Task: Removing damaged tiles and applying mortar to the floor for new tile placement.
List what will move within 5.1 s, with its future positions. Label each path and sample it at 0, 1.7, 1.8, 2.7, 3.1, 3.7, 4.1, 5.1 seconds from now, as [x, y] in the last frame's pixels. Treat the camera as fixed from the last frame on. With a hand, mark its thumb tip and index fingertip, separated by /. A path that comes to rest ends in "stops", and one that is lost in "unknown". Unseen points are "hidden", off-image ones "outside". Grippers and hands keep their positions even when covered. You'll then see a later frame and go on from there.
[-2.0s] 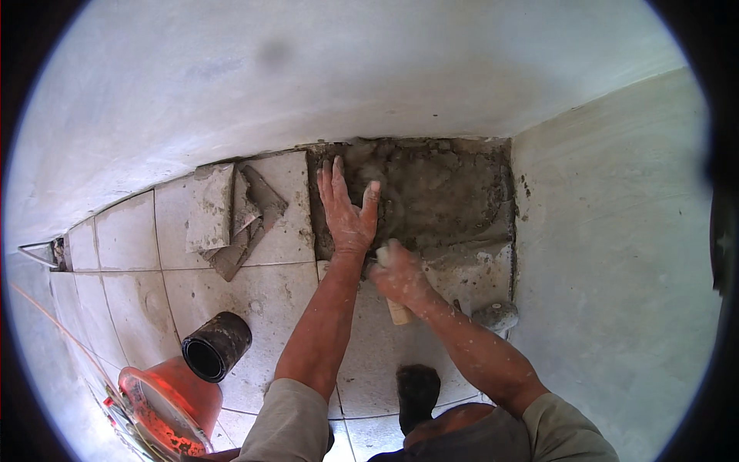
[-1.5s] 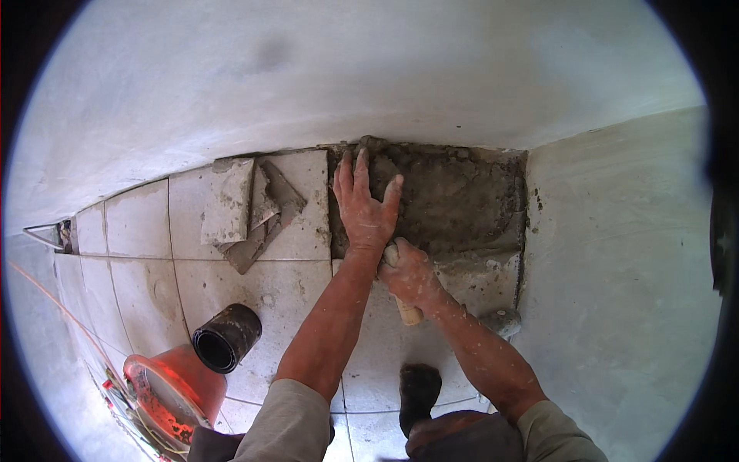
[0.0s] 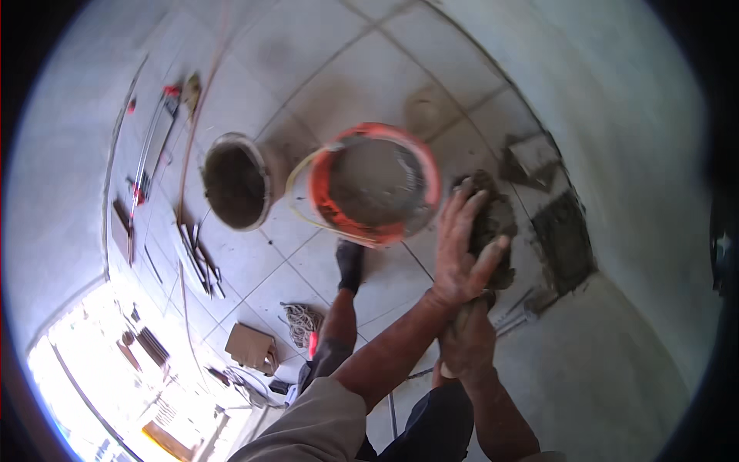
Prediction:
wooden-handled trowel: [479, 298] [257, 199] [256, 197] [526, 260] [535, 241] [533, 244] [537, 255] [537, 255]
black cylindrical can: [476, 198] [476, 198] [476, 198] [476, 198] [476, 198] [476, 198] [476, 198] [573, 232]
left hand: [498, 245]/[476, 195] [232, 212]/[233, 210] [222, 213]/[222, 210] [551, 224]/[551, 214] [561, 218]/[561, 210] [523, 239]/[521, 234] [484, 246]/[490, 236] [537, 253]/[534, 247]
right hand: [441, 317]/[461, 303] [282, 230]/[282, 221] [277, 232]/[277, 223] [530, 288]/[530, 282] [537, 267]/[539, 264] [521, 269]/[529, 267] [488, 236]/[489, 219] [581, 252]/[573, 250]

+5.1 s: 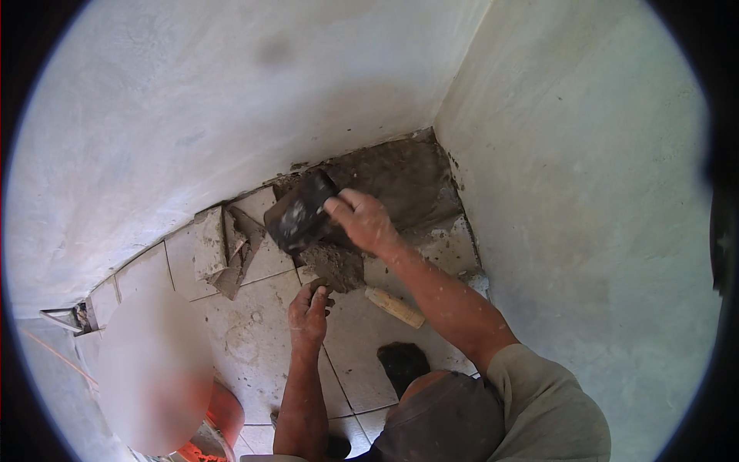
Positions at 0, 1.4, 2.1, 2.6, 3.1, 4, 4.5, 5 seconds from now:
wooden-handled trowel: [349, 277] [354, 271] [415, 253] [396, 198] [396, 200] [400, 208] [381, 201] [365, 202]
black cylindrical can: [301, 213] [232, 328] stops
left hand: [322, 288]/[324, 282] [286, 297]/[283, 292] [310, 285]/[308, 279] [308, 288]/[299, 280] [316, 212]/[301, 196] [329, 202]/[311, 181] [320, 214]/[303, 193] [324, 226]/[309, 206]
right hand: [332, 200]/[339, 210] [391, 322]/[403, 302] [438, 300]/[444, 307] [417, 243]/[424, 227] [418, 242]/[416, 227] [402, 265]/[409, 244] [405, 248]/[402, 227] [401, 234]/[391, 216]

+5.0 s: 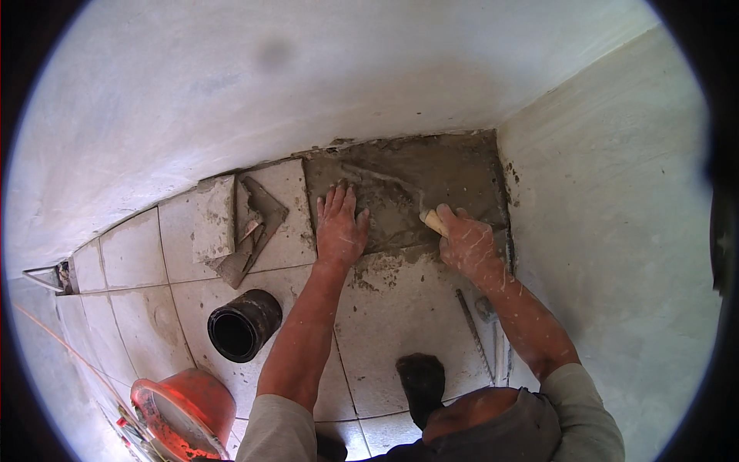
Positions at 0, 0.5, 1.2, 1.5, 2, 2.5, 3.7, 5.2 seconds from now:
wooden-handled trowel: [410, 192] [410, 201] [420, 211] [412, 209] [402, 211] [359, 229] [434, 236] [406, 243]
left hand: [363, 212]/[349, 186] [344, 200]/[335, 182] [343, 192]/[338, 180] [343, 190]/[337, 174] [329, 218]/[325, 211] [341, 270]/[340, 263] [359, 276]/[357, 268] [329, 269]/[326, 261]
right hand: [450, 237]/[445, 217] [446, 252]/[446, 230] [446, 271]/[450, 247] [436, 272]/[441, 249] [436, 267]/[439, 245] [392, 293]/[402, 275] [458, 286]/[466, 270] [427, 294]/[436, 272]

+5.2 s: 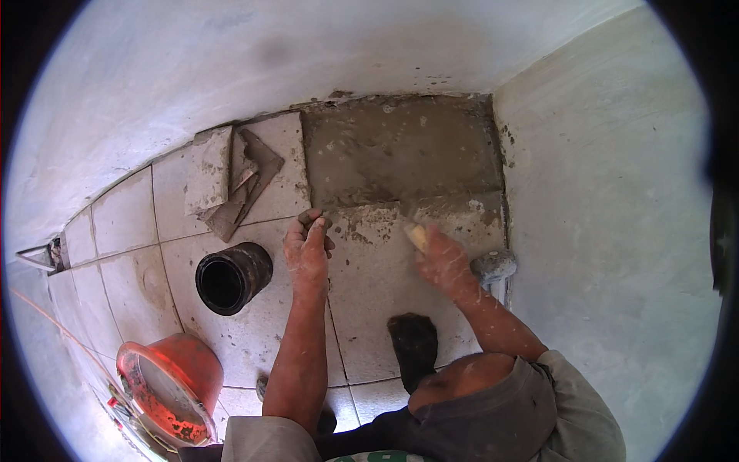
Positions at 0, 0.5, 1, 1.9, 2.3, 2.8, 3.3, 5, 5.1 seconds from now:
wooden-handled trowel: [398, 199] [352, 190] [334, 194] [466, 177] [484, 178] [457, 175] [425, 167] stops
left hand: [320, 220]/[318, 213] [320, 233]/[319, 226] [305, 222]/[304, 214] [330, 222]/[329, 217] [339, 230]/[337, 224] [348, 234]/[348, 227] [332, 227]/[330, 222] [346, 216]/[345, 213] [346, 214]/[345, 211]
right hand: [419, 252]/[428, 229] [371, 256]/[385, 233] [346, 262]/[360, 240] [454, 232]/[470, 219] [471, 234]/[490, 226] [419, 230]/[434, 221] [407, 244]/[415, 239] [437, 228]/[441, 222] [437, 231]/[442, 225]

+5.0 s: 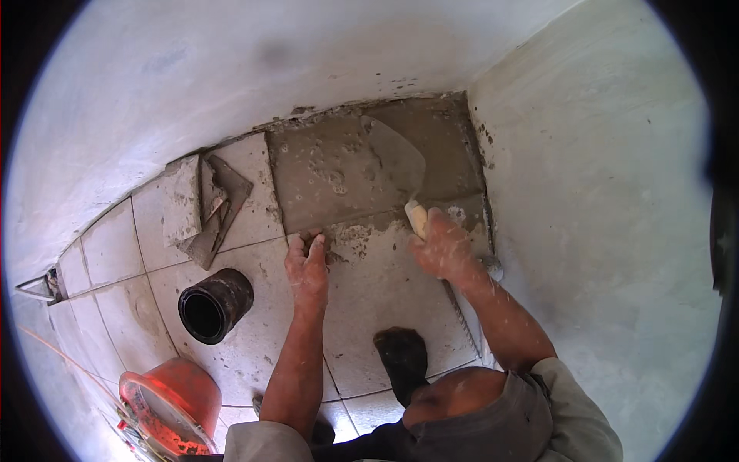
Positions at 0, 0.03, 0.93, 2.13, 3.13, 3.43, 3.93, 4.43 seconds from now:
wooden-handled trowel: [404, 173] [403, 173] [430, 168] [459, 157] [453, 160] [451, 161] [415, 172] [424, 172]
left hand: [321, 236]/[320, 232] [320, 234]/[320, 230] [365, 146]/[358, 141] [381, 163]/[374, 150] [409, 154]/[396, 145] [400, 154]/[391, 142] [331, 126]/[341, 133] [360, 148]/[353, 136]
right hand: [418, 239]/[422, 232] [419, 241]/[423, 235] [430, 242]/[447, 224] [446, 232]/[465, 220] [446, 237]/[457, 228] [445, 231]/[462, 226] [425, 244]/[438, 236] [426, 244]/[440, 238]

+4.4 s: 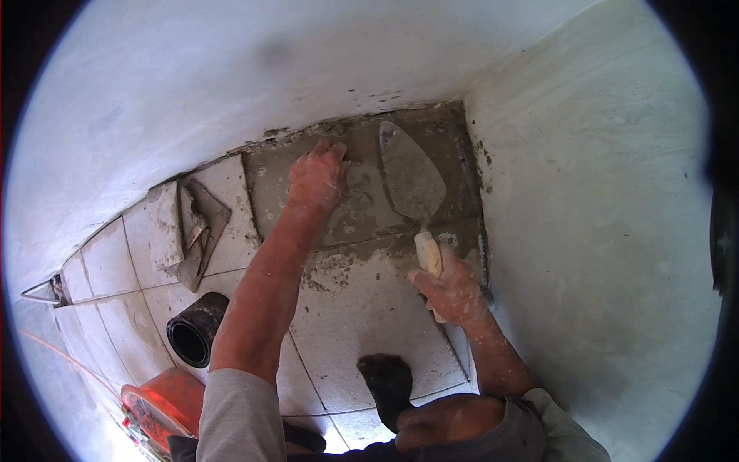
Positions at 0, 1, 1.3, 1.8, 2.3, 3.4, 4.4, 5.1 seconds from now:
wooden-handled trowel: [416, 194] [392, 207] [391, 205] [347, 213] [295, 223] [290, 220] [362, 198] [417, 191]
handful of small mortar-covered stones: hidden hidden hidden [238, 222] [219, 281] [245, 302] [272, 297] [280, 298]
left hand: [347, 165]/[340, 152] [337, 155]/[325, 149] [342, 157]/[332, 143] [219, 216]/[232, 203] [193, 270]/[210, 258] [225, 291]/[238, 283] [248, 286]/[262, 280] [264, 284]/[275, 278]
right hand: [414, 275]/[432, 265] [401, 275]/[417, 272] [402, 276]/[412, 267] [368, 299]/[378, 281] [314, 292]/[331, 275] [298, 283]/[319, 262] [352, 265]/[362, 258] [412, 253]/[416, 250]

